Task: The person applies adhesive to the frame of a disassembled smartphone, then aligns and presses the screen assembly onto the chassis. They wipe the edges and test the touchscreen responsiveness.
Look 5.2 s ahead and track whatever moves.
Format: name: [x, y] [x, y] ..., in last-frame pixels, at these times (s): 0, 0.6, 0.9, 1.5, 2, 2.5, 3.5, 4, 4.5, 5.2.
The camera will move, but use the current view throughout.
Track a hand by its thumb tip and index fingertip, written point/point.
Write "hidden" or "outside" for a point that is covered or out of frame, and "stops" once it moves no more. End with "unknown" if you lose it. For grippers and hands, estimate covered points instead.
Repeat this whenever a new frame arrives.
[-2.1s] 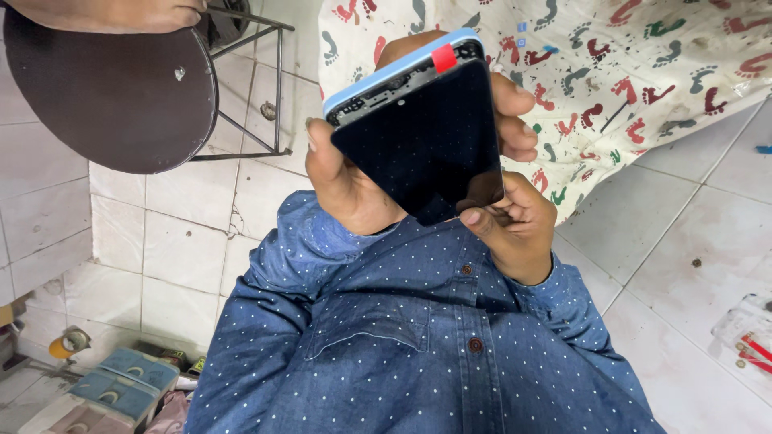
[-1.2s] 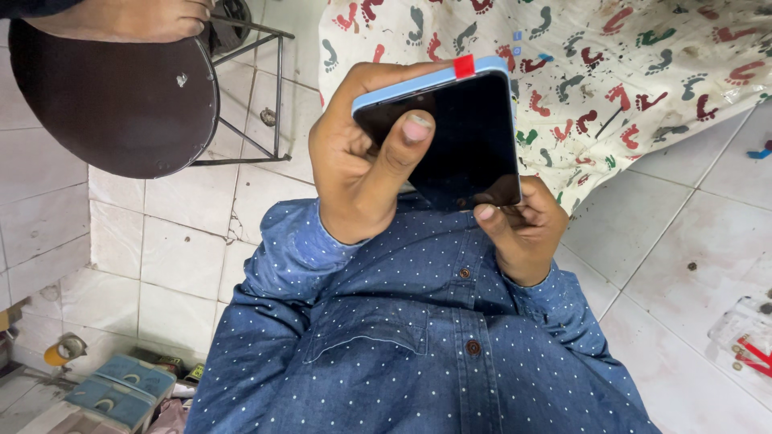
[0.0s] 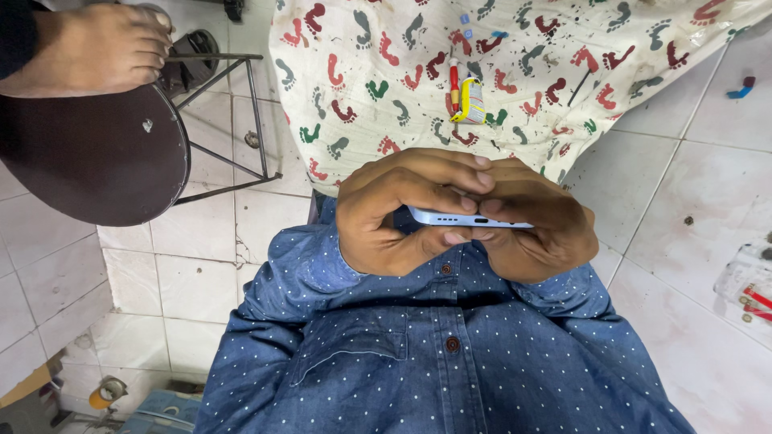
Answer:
light blue smartphone: [468, 219] [465, 226] [463, 225] [455, 215] [410, 190] [431, 186] [388, 148] [440, 170] [405, 178] [396, 166]
left hand: [466, 237]/[461, 202] [465, 243]/[453, 211] [461, 236]/[451, 211] [458, 234]/[449, 198] [425, 206]/[429, 183] [434, 201]/[444, 179] [420, 178]/[421, 152] [447, 193]/[456, 168] [436, 192]/[454, 163] [412, 183]/[419, 159]
right hand: [460, 223]/[498, 205] [475, 232]/[492, 209] [466, 233]/[494, 211] [471, 201]/[502, 188] [448, 230]/[468, 200] [427, 258]/[412, 178] [429, 251]/[418, 152] [438, 258]/[428, 165] [439, 264]/[425, 173] [423, 250]/[398, 165]

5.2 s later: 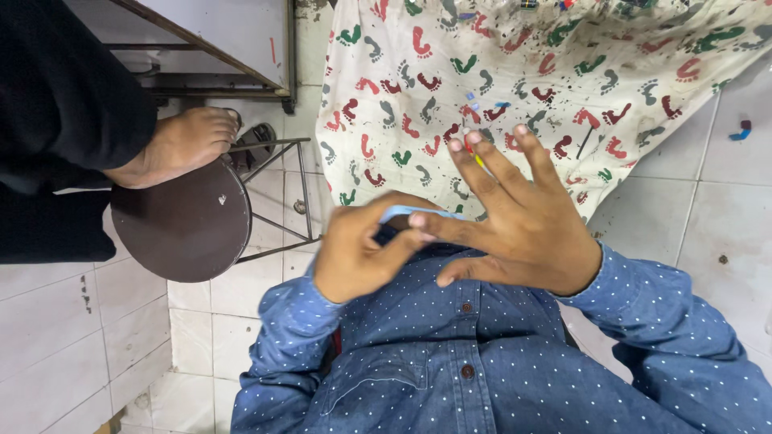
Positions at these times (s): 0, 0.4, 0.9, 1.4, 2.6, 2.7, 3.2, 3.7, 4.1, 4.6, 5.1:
light blue smartphone: [408, 218] [425, 227] [375, 207] [439, 224] [429, 220] [428, 218] [359, 223] [405, 250] [420, 203] [486, 201] [467, 209]
left hand: [422, 231]/[426, 212] [418, 241]/[428, 216] [405, 217]/[405, 201] [435, 234]/[445, 210] [428, 233]/[432, 213] [424, 235]/[430, 213] [368, 228]/[362, 210] [408, 261]/[400, 236] [373, 220]/[377, 188] [430, 206]/[475, 188] [427, 214]/[503, 192]
right hand: [435, 287]/[406, 217] [433, 296]/[399, 225] [432, 279]/[400, 202] [437, 294]/[400, 220] [433, 291]/[400, 218] [437, 291]/[402, 219] [463, 276]/[443, 200] [424, 272]/[426, 215] [473, 211]/[528, 160] [476, 214]/[527, 149] [497, 198]/[512, 190]

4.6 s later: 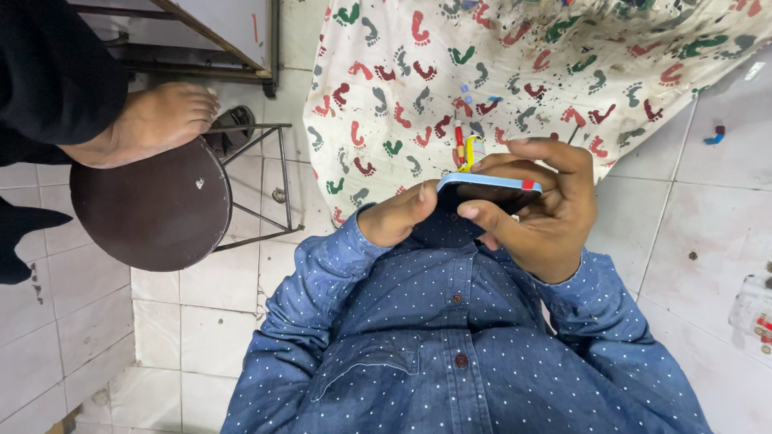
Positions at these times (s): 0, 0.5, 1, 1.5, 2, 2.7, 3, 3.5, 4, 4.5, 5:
light blue smartphone: [480, 195] [465, 201] [460, 203] [461, 205] [464, 213] [441, 250] [451, 286] [425, 214] [428, 213] [425, 212] [439, 208]
left hand: [426, 198]/[467, 183] [428, 204]/[497, 187] [412, 203]/[491, 184] [407, 205]/[492, 187] [431, 225]/[474, 199] [430, 247]/[430, 276] [441, 266]/[435, 298] [383, 190]/[457, 208] [388, 194]/[457, 207] [386, 193]/[455, 200] [399, 189]/[435, 212]
right hand: [472, 207]/[524, 145] [494, 191]/[511, 183] [502, 192]/[521, 186] [493, 196]/[515, 194] [494, 218]/[504, 210] [480, 268]/[475, 251] [483, 256]/[489, 248] [517, 152]/[534, 128] [548, 141]/[539, 146] [531, 150]/[533, 123] [462, 234]/[488, 156]

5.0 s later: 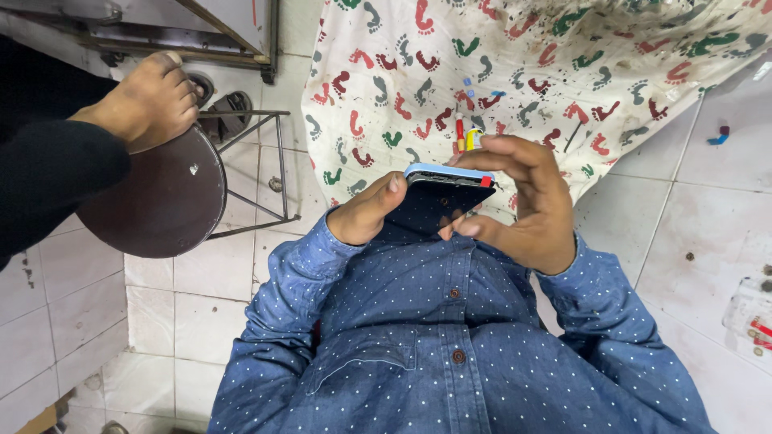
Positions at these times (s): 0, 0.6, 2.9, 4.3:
light blue smartphone: [439, 200] [442, 192] [352, 139] [380, 202]
left hand: [400, 180]/[434, 205] [379, 152]/[433, 169] [354, 147]/[347, 120] [363, 202]/[368, 193]
right hand: [462, 227]/[493, 148] [458, 193]/[493, 126] unknown

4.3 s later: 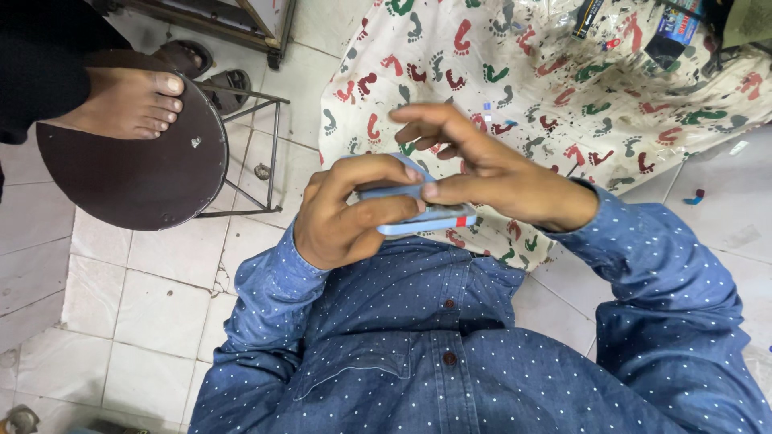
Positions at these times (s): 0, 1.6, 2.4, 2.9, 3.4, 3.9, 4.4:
light blue smartphone: [416, 207] [448, 179] [410, 170] [396, 149] [397, 151] [418, 176] [429, 183]
left hand: [396, 205]/[412, 197] [448, 187]/[453, 168] [414, 172]/[411, 156] [400, 153]/[396, 138] [407, 152]/[405, 135] [421, 176]/[421, 158] [424, 189]/[411, 171]
right hand: [432, 192]/[406, 123] [603, 98]/[562, 67] unknown

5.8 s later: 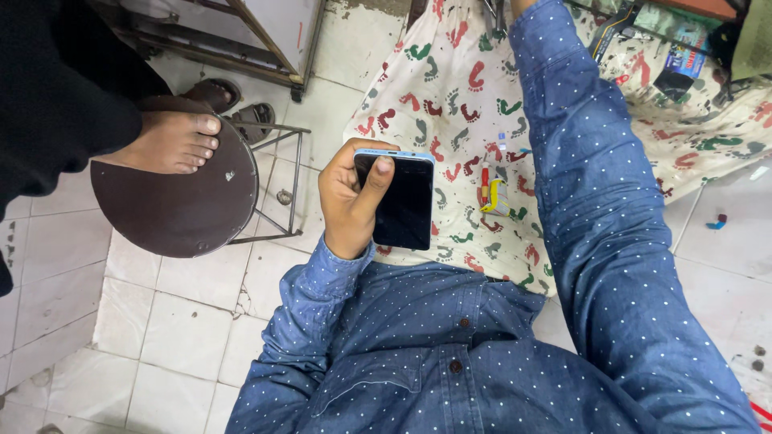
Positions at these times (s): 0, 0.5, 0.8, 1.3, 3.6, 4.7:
light blue smartphone: [398, 199] [386, 192] [391, 194] [407, 212] [398, 214] [407, 225]
left hand: [387, 160]/[394, 156] [383, 142]/[388, 143] [391, 149]/[395, 148] [411, 175]/[413, 170] [410, 176]/[389, 120] [423, 156]/[418, 145]

